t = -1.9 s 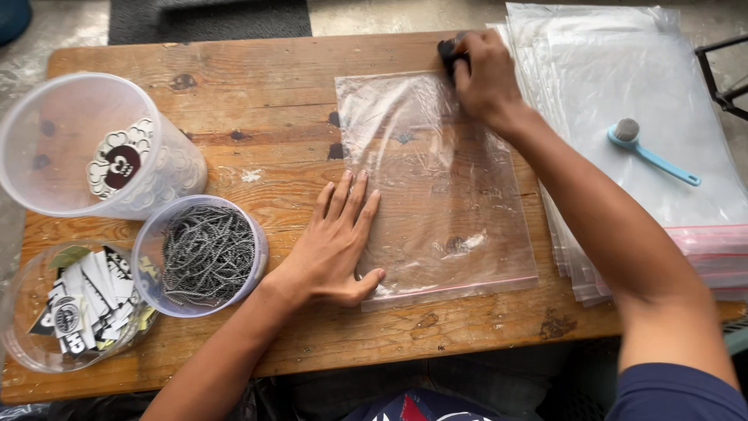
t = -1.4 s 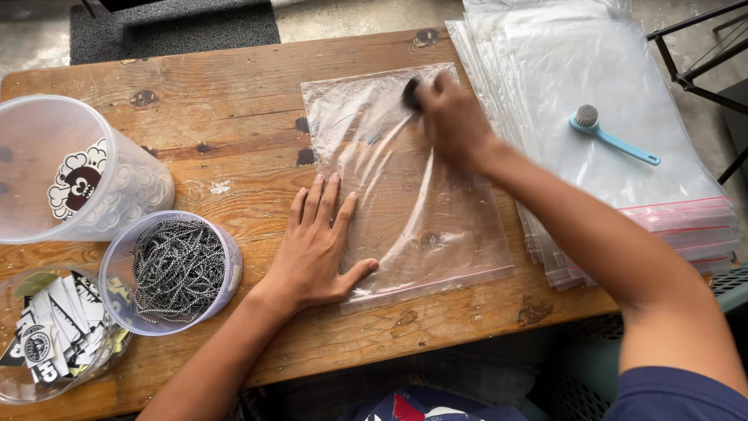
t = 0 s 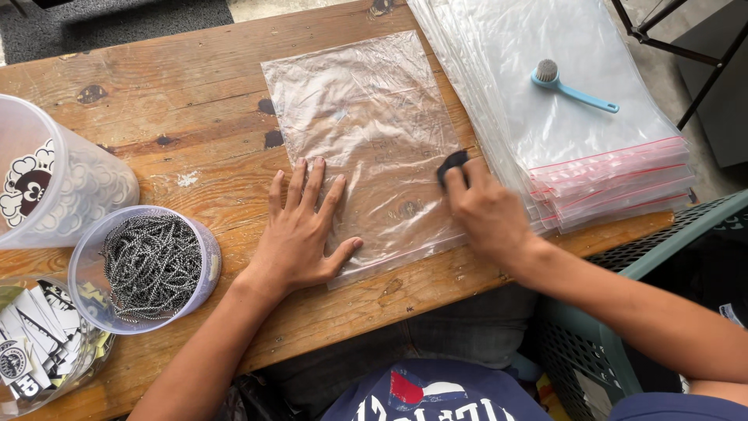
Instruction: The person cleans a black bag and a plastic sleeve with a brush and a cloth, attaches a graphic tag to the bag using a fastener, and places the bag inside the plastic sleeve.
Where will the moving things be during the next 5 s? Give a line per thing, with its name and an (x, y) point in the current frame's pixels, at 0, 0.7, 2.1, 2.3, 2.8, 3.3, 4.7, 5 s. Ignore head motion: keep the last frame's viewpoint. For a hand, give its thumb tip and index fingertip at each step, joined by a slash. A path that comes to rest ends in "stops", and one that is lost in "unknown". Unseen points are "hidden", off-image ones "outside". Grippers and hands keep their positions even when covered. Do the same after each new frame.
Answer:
clear plastic zip sleeve: (369, 154) (375, 156) (379, 162) (379, 161) (395, 86) (374, 134) (366, 143) (370, 143)
small black cloth: (453, 168) (330, 219) (406, 49) (414, 101) (496, 177) (463, 157) (305, 171) (277, 51)
left hand: (362, 251)/(344, 187) (325, 212)/(337, 172) (344, 254)/(350, 208) (346, 226)/(344, 221) (249, 117)/(265, 125) (312, 184)/(261, 120) (320, 234)/(284, 150) (331, 232)/(300, 154)
right hand: (459, 201)/(459, 186) (346, 251)/(334, 240) (437, 68)/(427, 58) (427, 95)/(415, 107) (497, 209)/(475, 188) (445, 156)/(456, 164) (312, 177)/(302, 167) (299, 36)/(301, 42)

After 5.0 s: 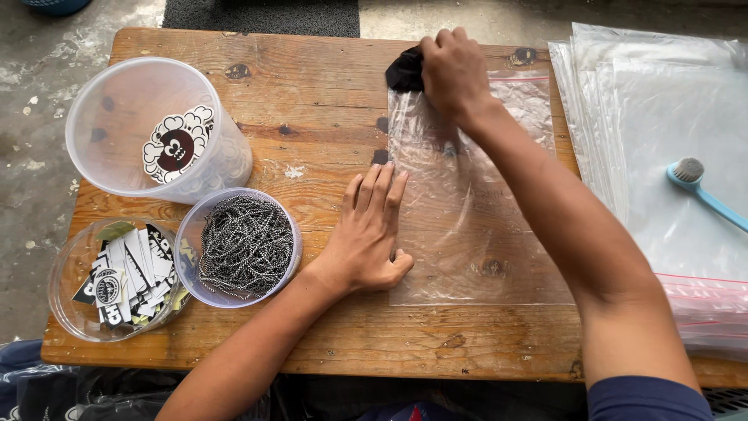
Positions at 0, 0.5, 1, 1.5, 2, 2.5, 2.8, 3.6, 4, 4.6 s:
clear plastic zip sleeve: (479, 189) (476, 192) (474, 194) (477, 197) (471, 194) (477, 194) (475, 189) (473, 191) (473, 196) (481, 206)
small black cloth: (406, 71) (408, 187) (478, 129) (533, 105) (488, 209) (470, 259) (558, 253) (409, 252) (407, 68) (566, 217)
left hand: (409, 263)/(406, 181) (400, 271)/(412, 189) (401, 272)/(420, 192) (424, 282)/(432, 207) (419, 282)/(432, 209) (420, 282)/(436, 208) (424, 277)/(436, 208) (397, 265)/(389, 183) (418, 267)/(402, 184) (419, 228)/(420, 230)
right hand: (433, 63)/(431, 68) (419, 207)/(419, 200) (489, 151)/(496, 142) (537, 124)/(542, 125) (498, 241)/(504, 239) (478, 293)/(479, 283) (570, 295)/(573, 280) (422, 266)/(415, 243) (414, 69)/(429, 70) (583, 248)/(536, 215)

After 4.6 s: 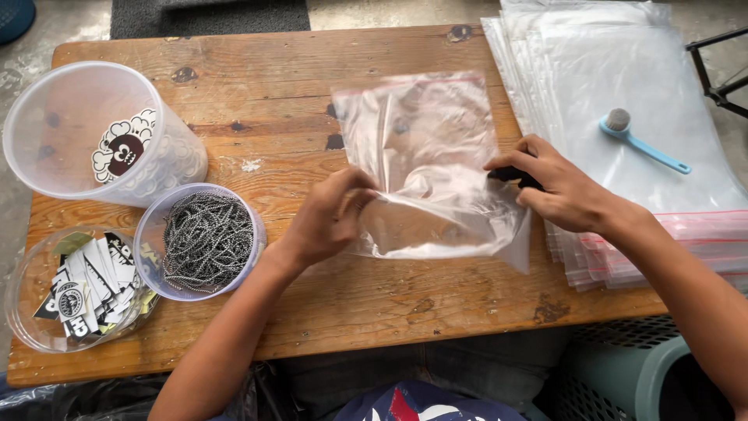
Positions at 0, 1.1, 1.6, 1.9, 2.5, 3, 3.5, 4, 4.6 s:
clear plastic zip sleeve: (430, 173) (428, 172) (477, 155) (474, 148) (419, 175) (426, 164) (440, 164) (414, 102) (414, 102)
small black cloth: (514, 177) (499, 159) (576, 63) stops
left hand: (373, 200)/(375, 201) (410, 267)/(411, 237) (428, 256)/(429, 239) (430, 235)/(423, 236) (444, 286)/(430, 227) (359, 256)/(363, 221) (376, 282)/(371, 240) (704, 404)/(711, 387) (626, 394)/(616, 364)
right hand: (529, 201)/(486, 177) (487, 165)/(505, 154) (579, 70)/(597, 44) (505, 160)/(522, 126) (465, 233)/(465, 230) (520, 224)/(517, 217) (506, 255)/(504, 230) outside outside

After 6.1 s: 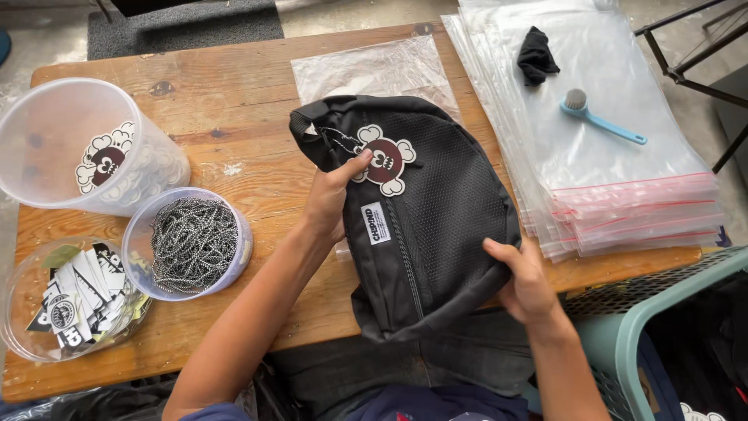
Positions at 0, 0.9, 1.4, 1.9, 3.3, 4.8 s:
clear plastic zip sleeve: (374, 76) (374, 76) (374, 76) (374, 76) (396, 124) (371, 99)
black bag with skull tag: (418, 216) (426, 215) (427, 223) (418, 225) (483, 229) (473, 238)
left hand: (376, 159)/(376, 147) (380, 168)/(368, 157) (395, 178)/(394, 171) (417, 164)/(441, 166) (404, 250)/(404, 227) (418, 181)/(413, 180)
right hand: (490, 247)/(477, 227) (472, 198)/(469, 152) (468, 232)/(459, 138) (397, 257)/(415, 157) (480, 213)/(486, 153) (437, 228)/(468, 160)

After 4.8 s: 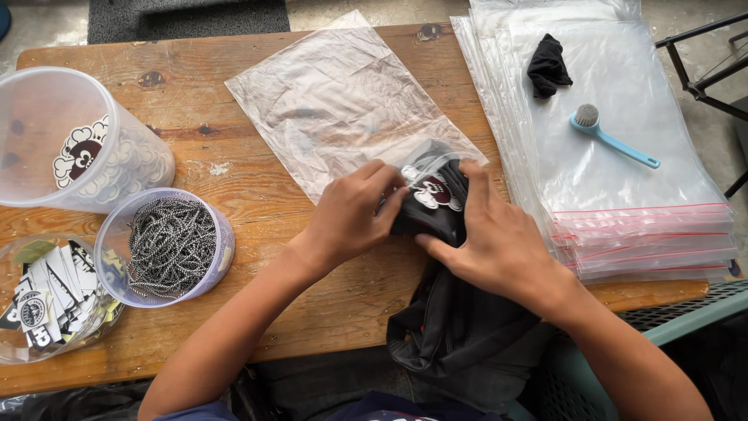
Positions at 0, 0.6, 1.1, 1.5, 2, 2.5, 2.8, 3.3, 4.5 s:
clear plastic zip sleeve: (345, 117) (344, 104) (376, 105) (372, 106) (377, 113) (372, 113) (374, 114) stops
black bag with skull tag: (458, 263) (432, 256) (427, 243) (427, 232) (409, 219) (401, 195) (400, 190) (398, 180) (397, 168)
left hand: (404, 198)/(399, 196) (382, 201)/(377, 202) (383, 238)/(355, 203) (398, 260)/(365, 210) (389, 257)/(358, 216) (376, 245)/(356, 219) (375, 258)/(356, 222) (341, 309)/(346, 222) (327, 240)/(332, 224)
right hand: (422, 248)/(460, 178) (452, 188)/(453, 161) (469, 180)/(483, 178) (483, 179)/(494, 176) (477, 202)/(488, 192) (469, 199)/(487, 192) (462, 209)/(484, 195) (472, 194)/(487, 189) (475, 188)/(488, 191)

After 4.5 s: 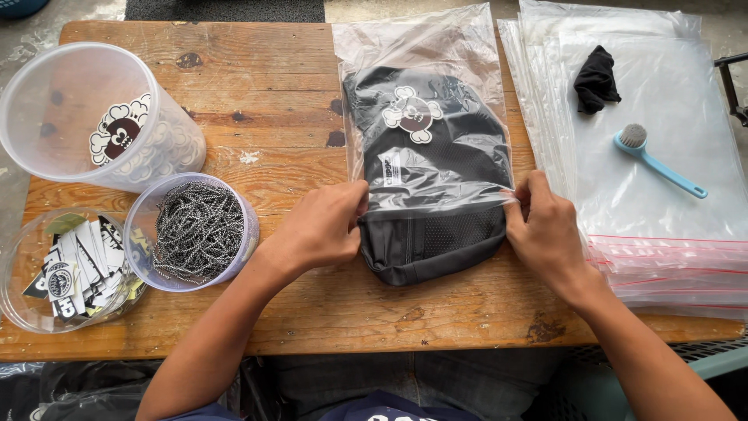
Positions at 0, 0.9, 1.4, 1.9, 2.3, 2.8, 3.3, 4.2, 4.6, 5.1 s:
clear plastic zip sleeve: (423, 115) (429, 107) (425, 105) (433, 113) (428, 119) (428, 128) (429, 159) (424, 180) (426, 179) (415, 183)
black bag with skull tag: (430, 173) (431, 158) (428, 147) (435, 131) (433, 123) (432, 126) (431, 156) (429, 175) (430, 172) (416, 176)
left hand: (353, 240)/(359, 224) (363, 213)/(363, 198) (364, 241)/(365, 195) (376, 247)/(369, 210) (386, 235)/(369, 216) (388, 238)/(372, 203) (352, 285)/(373, 247) (363, 285)/(370, 250) (371, 281)/(368, 246) (342, 324)/(330, 298)
right hand: (508, 201)/(522, 205) (489, 244)/(501, 202) (491, 223)/(502, 210) (491, 221)/(506, 214) (494, 222)/(511, 223) (511, 235)/(512, 225) (515, 272)/(524, 260) (436, 274)/(486, 264) (477, 267)/(486, 273) (447, 299)/(458, 284)

